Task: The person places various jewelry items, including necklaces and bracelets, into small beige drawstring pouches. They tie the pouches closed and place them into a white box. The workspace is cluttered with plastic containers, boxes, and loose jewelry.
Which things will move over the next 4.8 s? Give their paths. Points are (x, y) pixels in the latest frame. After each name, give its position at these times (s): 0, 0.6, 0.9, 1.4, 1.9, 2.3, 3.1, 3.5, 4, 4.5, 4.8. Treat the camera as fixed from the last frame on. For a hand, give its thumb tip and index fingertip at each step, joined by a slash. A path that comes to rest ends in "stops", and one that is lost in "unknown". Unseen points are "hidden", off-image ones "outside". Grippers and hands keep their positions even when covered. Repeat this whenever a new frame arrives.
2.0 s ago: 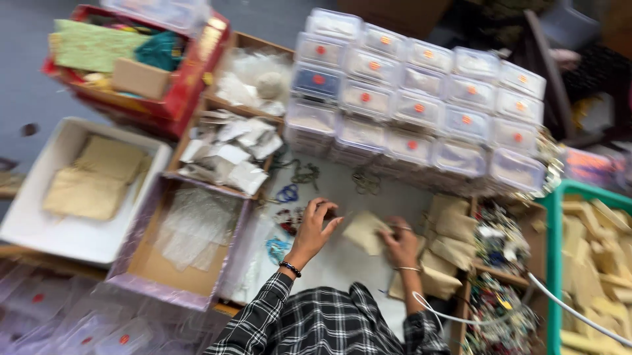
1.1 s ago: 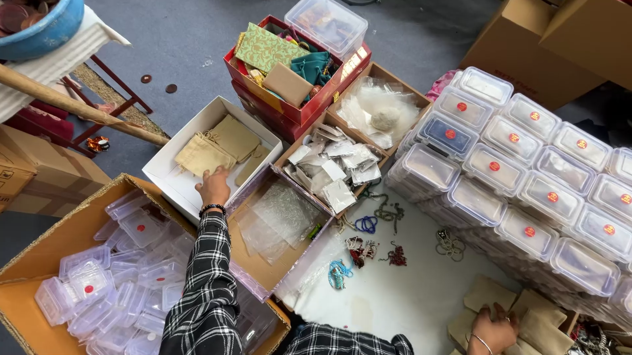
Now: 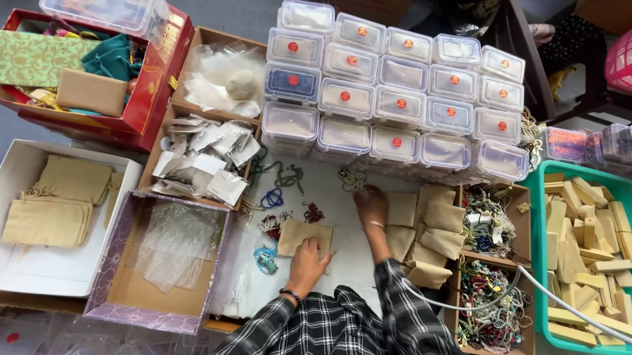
beige drawstring pouch: (304, 239) (309, 235) (357, 240) (363, 247) (366, 245) (366, 242) (354, 251) (359, 241) (360, 241) (371, 224) (390, 224)
white beaded necklace: (352, 179) (363, 208) (381, 223) (366, 243) (364, 242) (359, 246) hidden hidden hidden hidden hidden
left hand: (331, 254)/(318, 245) (327, 245)/(322, 241) (343, 245)/(340, 238) (347, 248)/(346, 240) (352, 246)/(350, 241) (354, 245)/(352, 236) (346, 245)/(347, 227) (336, 243)/(337, 239) (336, 243)/(338, 238) (294, 215)/(290, 207) (117, 213)/(89, 205)
right hand: (355, 192)/(362, 185) (369, 211)/(365, 200) (388, 226)/(385, 215) (376, 244)/(369, 236) (374, 244)/(368, 236) (363, 251)/(358, 244) (361, 245)/(357, 233) (368, 244)/(365, 241) (357, 254)/(360, 231) (390, 217)/(393, 212) (401, 232)/(403, 234)

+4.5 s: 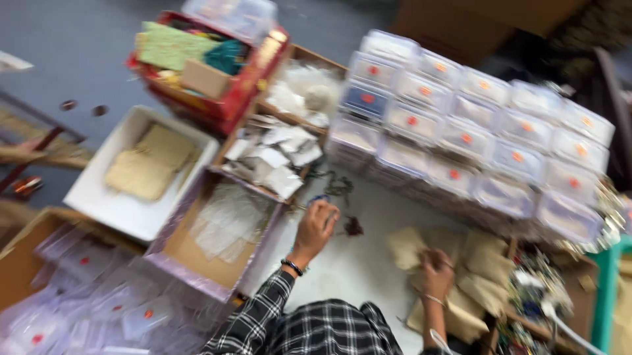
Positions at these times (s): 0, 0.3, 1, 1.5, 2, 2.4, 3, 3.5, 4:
beige drawstring pouch: (407, 247) (424, 257) stops
beige drawstring pouch: (138, 176) (138, 176) (138, 176) (138, 174) (179, 159) (329, 273) (315, 283) (341, 271) (364, 274)
dark red beaded jewelry: (353, 227) (353, 227) (353, 227) (353, 227) (353, 227) (353, 227) (345, 241) (368, 285) (370, 278)
left hand: (335, 219)/(334, 210) (191, 175)/(174, 162) (179, 184)/(171, 174) (176, 182)/(167, 173) (193, 176)/(190, 171) (311, 274)/(313, 265) (350, 288)/(339, 284) (351, 287)/(348, 282) (356, 276)/(358, 273)
right hand: (426, 253)/(429, 249) (432, 274)/(435, 277) (439, 272)/(441, 272) (437, 272)/(439, 276) (422, 270)/(426, 260) (374, 252)/(375, 244) (351, 253)/(340, 237) (377, 282)/(370, 272) (381, 286)/(371, 271)

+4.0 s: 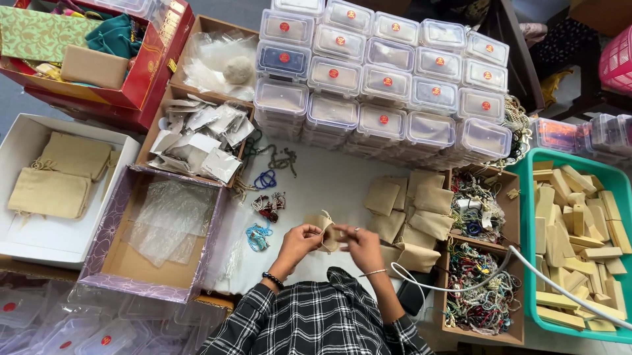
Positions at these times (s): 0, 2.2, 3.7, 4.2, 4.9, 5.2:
beige drawstring pouch: (326, 233) (356, 226) (362, 230) stops
beige drawstring pouch: hidden hidden (271, 216) (318, 236) (301, 225) (301, 231)
left hand: (320, 237)/(321, 234) (254, 322)/(251, 309) (232, 223)/(237, 215) (312, 242)/(303, 239) (301, 237)/(303, 237) (299, 238)/(302, 240)
right hand: (345, 240)/(333, 229) (352, 245)/(358, 231) (298, 233)/(286, 232) (327, 253)/(327, 248) (300, 255)/(303, 240) (302, 250)/(305, 241)

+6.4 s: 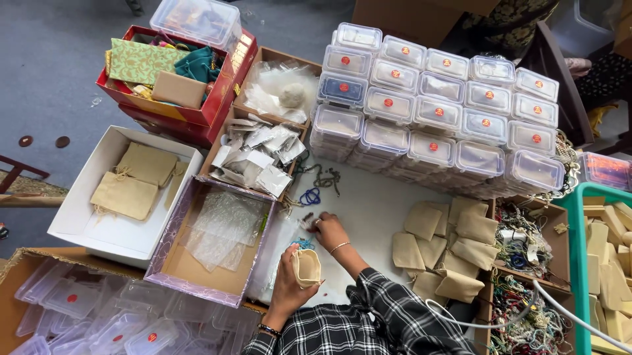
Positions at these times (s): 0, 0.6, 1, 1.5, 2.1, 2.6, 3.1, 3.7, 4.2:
beige drawstring pouch: (307, 267) (337, 251) (341, 254) (343, 250) (352, 249) (359, 249) (410, 224) (409, 226) (419, 221)
beige drawstring pouch: (124, 195) (124, 195) (124, 195) (124, 195) (124, 195) (124, 195) (124, 195) (118, 190) (215, 182)
red and white beaded jewelry: (309, 222) (356, 250) hidden hidden hidden hidden hidden hidden hidden
left hand: (321, 282)/(294, 245) (341, 267)/(330, 227) (344, 269)/(338, 229) (324, 233)/(343, 220) (337, 242)/(333, 237) (341, 247)/(343, 240) (142, 191)/(135, 188) (149, 201)/(133, 201) (200, 187)/(199, 184)
right hand: (316, 231)/(314, 226) (357, 255)/(353, 244) (363, 241)/(353, 233) (357, 257)/(355, 257) (366, 257)/(364, 247) (368, 253)/(369, 248) (406, 246)/(412, 236) (401, 248)/(412, 236) (372, 239)/(381, 220)

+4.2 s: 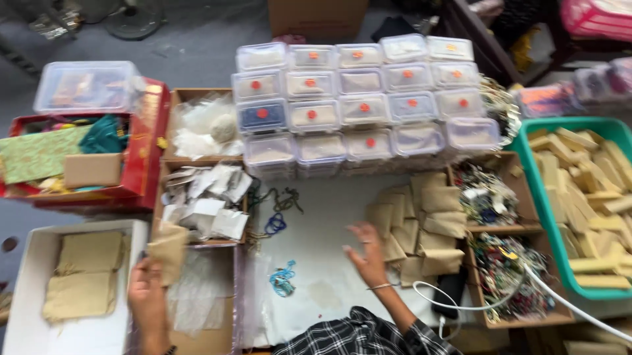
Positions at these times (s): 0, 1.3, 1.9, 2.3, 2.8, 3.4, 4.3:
beige drawstring pouch: (168, 253) (345, 257) (290, 248) (288, 258) (325, 253) (325, 263) (327, 267)
green beaded necklace: (285, 201) (285, 201) (287, 195) (308, 217) (345, 235) (326, 257) hidden
left hand: (156, 264)/(155, 260) (345, 278)/(335, 261) (311, 261)/(273, 235) (309, 266)/(269, 244) (334, 269)/(311, 234) (336, 274)/(314, 241) (340, 272)/(317, 248)
right hand: (346, 250)/(349, 228) (347, 249)/(345, 242) (297, 209)/(282, 199) (319, 225)/(313, 221) (355, 239)/(348, 232) (337, 259)/(331, 251) (328, 287)/(332, 277)

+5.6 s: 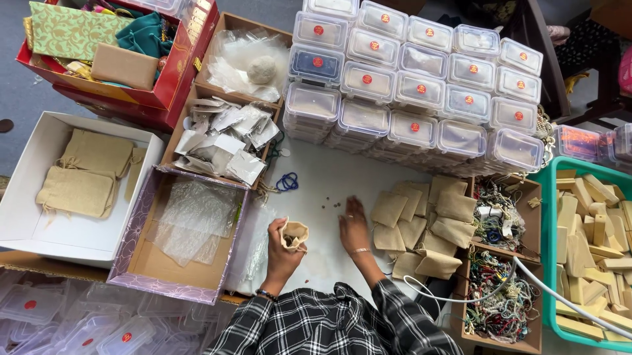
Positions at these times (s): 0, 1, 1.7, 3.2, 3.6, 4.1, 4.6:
beige drawstring pouch: (293, 237) (322, 247) (325, 248) (398, 190) (396, 188) (397, 183) (397, 183)
beige drawstring pouch: (75, 191) (75, 191) (75, 191) (75, 191) (66, 195) (93, 191) (317, 217)
left hand: (304, 244)/(283, 219) (323, 259)/(320, 227) (326, 258)/(325, 221) (129, 180)/(101, 167) (132, 197)/(101, 176) (113, 198)/(103, 201) (301, 217)/(303, 209)
right hand: (342, 216)/(349, 198) (355, 226)/(350, 222) (333, 240)/(329, 231) (388, 204)/(395, 192) (389, 211)/(397, 198) (365, 218)/(364, 210) (305, 239)/(311, 216)

